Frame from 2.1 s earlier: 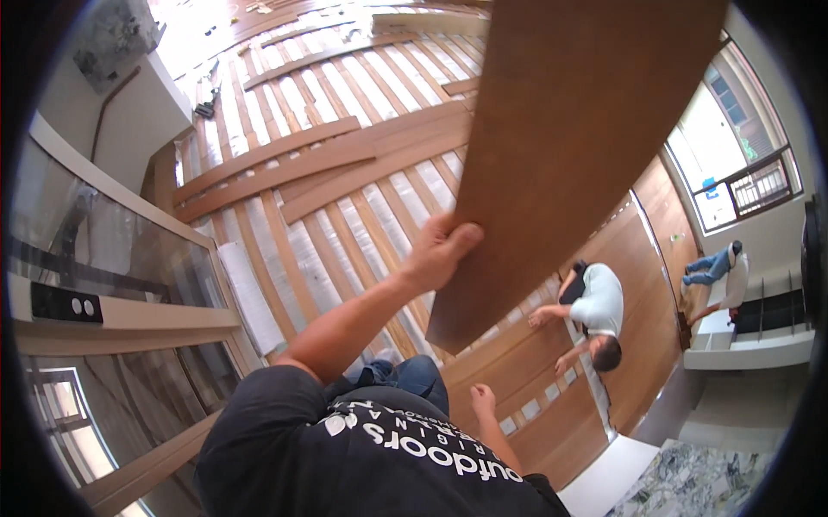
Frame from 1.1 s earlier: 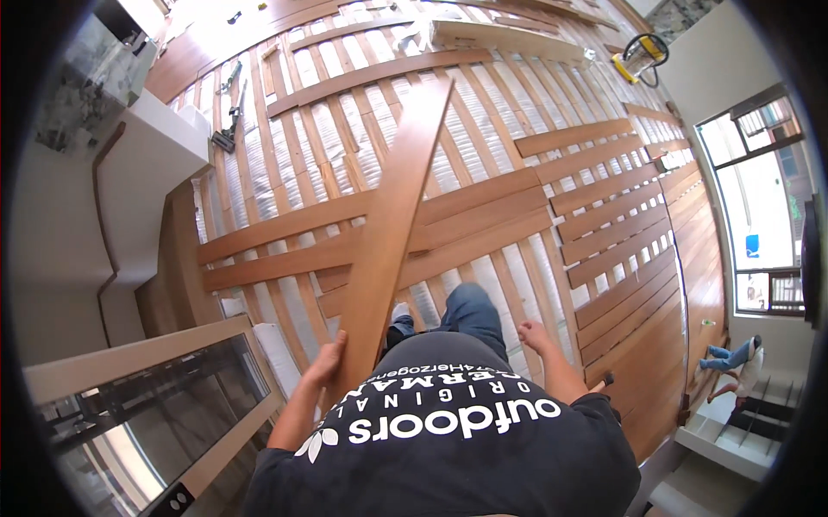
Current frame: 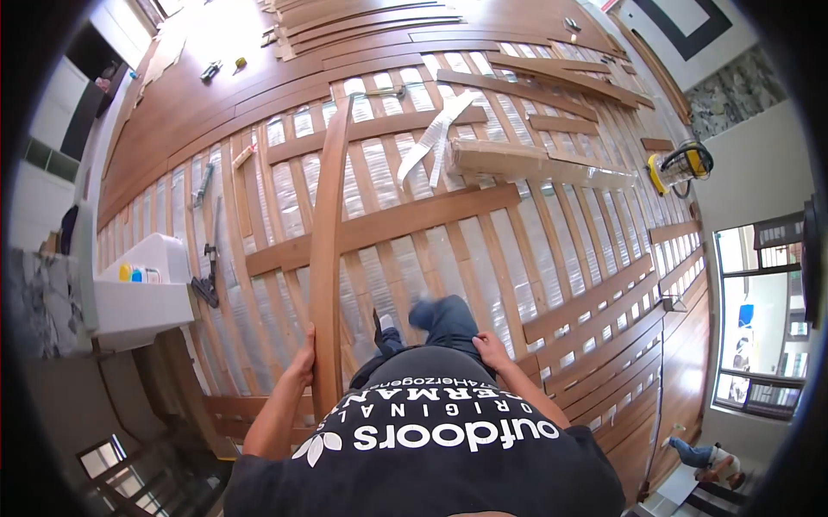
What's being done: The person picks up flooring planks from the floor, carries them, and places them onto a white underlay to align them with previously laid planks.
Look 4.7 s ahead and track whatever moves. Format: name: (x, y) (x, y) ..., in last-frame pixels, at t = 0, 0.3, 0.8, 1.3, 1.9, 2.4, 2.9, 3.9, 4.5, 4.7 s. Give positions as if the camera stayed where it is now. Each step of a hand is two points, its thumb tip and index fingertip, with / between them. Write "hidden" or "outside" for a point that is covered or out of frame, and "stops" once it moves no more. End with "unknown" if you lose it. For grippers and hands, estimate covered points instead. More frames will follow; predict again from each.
light honey-brown flooring plank: (326, 239) (351, 151) (362, 64) (393, 12) outside outside outside outside outside (507, 10)
left hand: (311, 325)/(335, 339) (327, 229)/(340, 256) (335, 83)/(343, 108) (368, 10)/(375, 20) outside outside outside outside (530, 1)/(534, 4) (523, 15)/(527, 18)
right hand: (475, 340)/(480, 337) (469, 235)/(468, 234) (449, 84)/(449, 90) (483, 92)/(485, 99) outside (486, 1)/(482, 2) outside outside outside outside

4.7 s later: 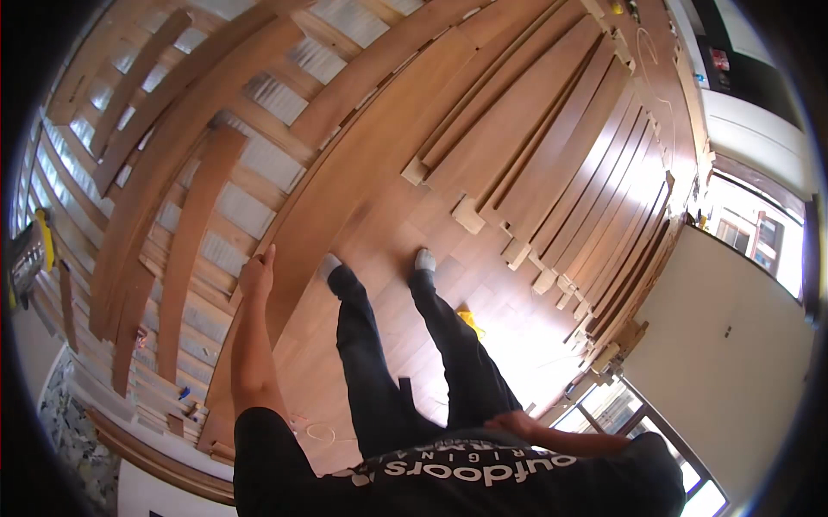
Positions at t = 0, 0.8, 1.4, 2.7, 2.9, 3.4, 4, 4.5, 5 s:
light honey-brown flooring plank: (323, 207) (340, 163) stops
left hand: (273, 246)/(267, 264) (287, 212)/(282, 207) (401, 424)/(400, 423) unknown
right hand: (486, 423)/(493, 430) (509, 401)/(511, 404) (507, 370)/(520, 369) (549, 343)/(546, 337) (555, 331)/(552, 327) (540, 333)/(536, 328) (557, 322)/(551, 321) (549, 308)/(553, 304) (460, 256)/(457, 238)

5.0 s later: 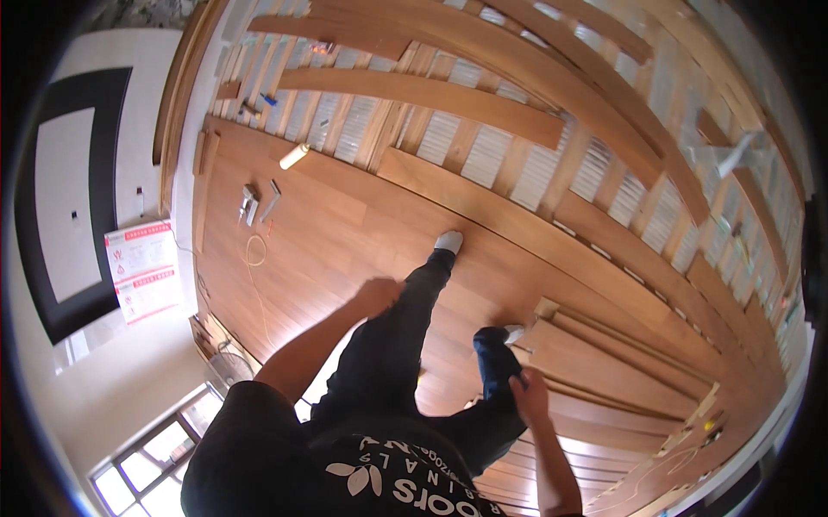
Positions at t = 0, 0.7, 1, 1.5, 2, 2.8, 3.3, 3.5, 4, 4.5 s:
light honey-brown flooring plank: (537, 233) (513, 213) (508, 209) (517, 261) (528, 268) (542, 278) (553, 247) (556, 246) stops
brown wooden flooring plank: hidden hidden hidden (502, 212) (538, 232) (560, 230) (580, 185) (578, 168) (582, 157) (581, 169)
left hand: (402, 289)/(393, 299) (433, 206)/(437, 209) (415, 193)/(417, 198) (428, 158)/(420, 145) (496, 205)/(494, 189) (478, 186)/(464, 180) (458, 178)/(453, 178) (449, 173)/(444, 176) (443, 175)/(442, 177) (442, 178)/(440, 179)
right hand: (513, 381)/(526, 374) (525, 248)/(536, 216) (523, 239)/(531, 218) (503, 254)/(500, 233) (495, 260)/(491, 243) (500, 266)/(497, 252) (518, 261)/(515, 231) (522, 260)/(520, 228) (522, 246)/(520, 214) (524, 250)/(524, 218)

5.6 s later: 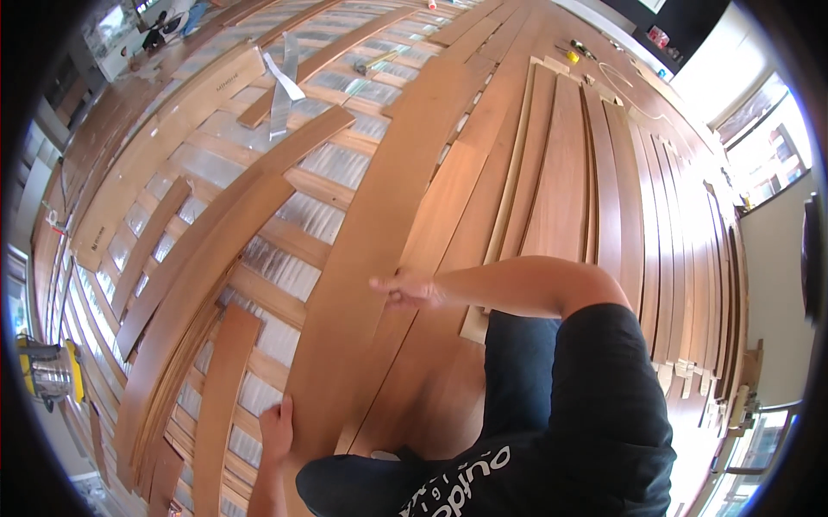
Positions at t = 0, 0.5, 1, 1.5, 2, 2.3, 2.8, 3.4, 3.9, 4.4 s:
brown wooden flooring plank: (356, 271) (492, 211) (555, 223) (553, 209) (531, 234) stops
left hand: (289, 398)/(288, 413) (389, 339)/(373, 327) (519, 279)/(492, 279) (427, 318)/(418, 302) (450, 436)/(438, 421) outside (487, 380)/(482, 406) outside outside outside
right hand: (374, 285)/(368, 287) (541, 180)/(534, 184) (549, 268)/(543, 263) (563, 240)/(564, 241) (612, 392)/(608, 394) (680, 366)/(673, 370) (682, 112)/(677, 121) (664, 94)/(661, 104) outside (612, 22)/(611, 24)

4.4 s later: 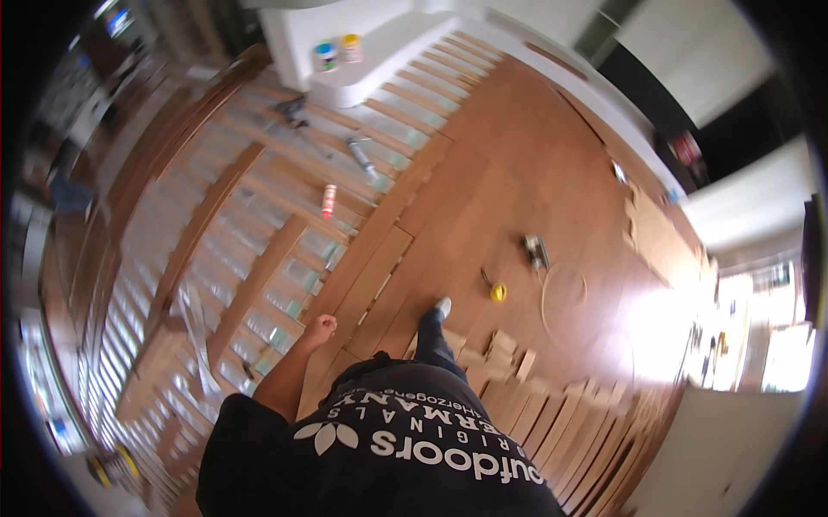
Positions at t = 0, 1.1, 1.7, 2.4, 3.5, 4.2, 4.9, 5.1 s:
left hand: (340, 325)/(340, 328) (475, 320)/(476, 319) (576, 273)/(574, 276) (505, 374)/(502, 373) (424, 454)/(428, 449) outside outside outside
right hand: (471, 425)/(469, 426) (485, 161)/(478, 163) (472, 197)/(472, 196) (456, 209)/(456, 207) (284, 430)/(286, 427) (234, 511)/(234, 507) outside outside

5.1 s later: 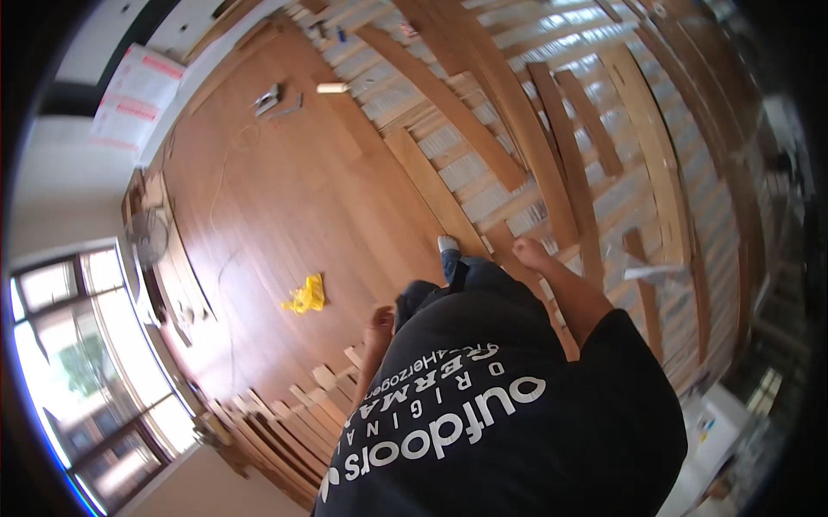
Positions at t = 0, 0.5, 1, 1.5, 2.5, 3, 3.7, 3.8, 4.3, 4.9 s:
light honey-brown flooring plank: (442, 207) (442, 207) (442, 207) (442, 207) (457, 225) (461, 208) (440, 200) (431, 203) (378, 288) (340, 333)
left hand: (390, 311)/(389, 305) (343, 203)/(343, 203) (324, 153)/(314, 155) (306, 121)/(297, 121) (402, 137)/(401, 133) (416, 117)/(417, 122) (374, 80)/(383, 79) (367, 77)/(376, 75) (410, 162)/(418, 164) (392, 292)/(393, 289)
right hand: (517, 247)/(519, 248) (438, 222)/(443, 225) (378, 232)/(374, 238) (298, 220)/(294, 229) (308, 216)/(300, 222) (356, 222)/(355, 222) (419, 188)/(428, 184) (402, 185)/(413, 180) (346, 275)/(357, 272) (326, 342)/(331, 341)

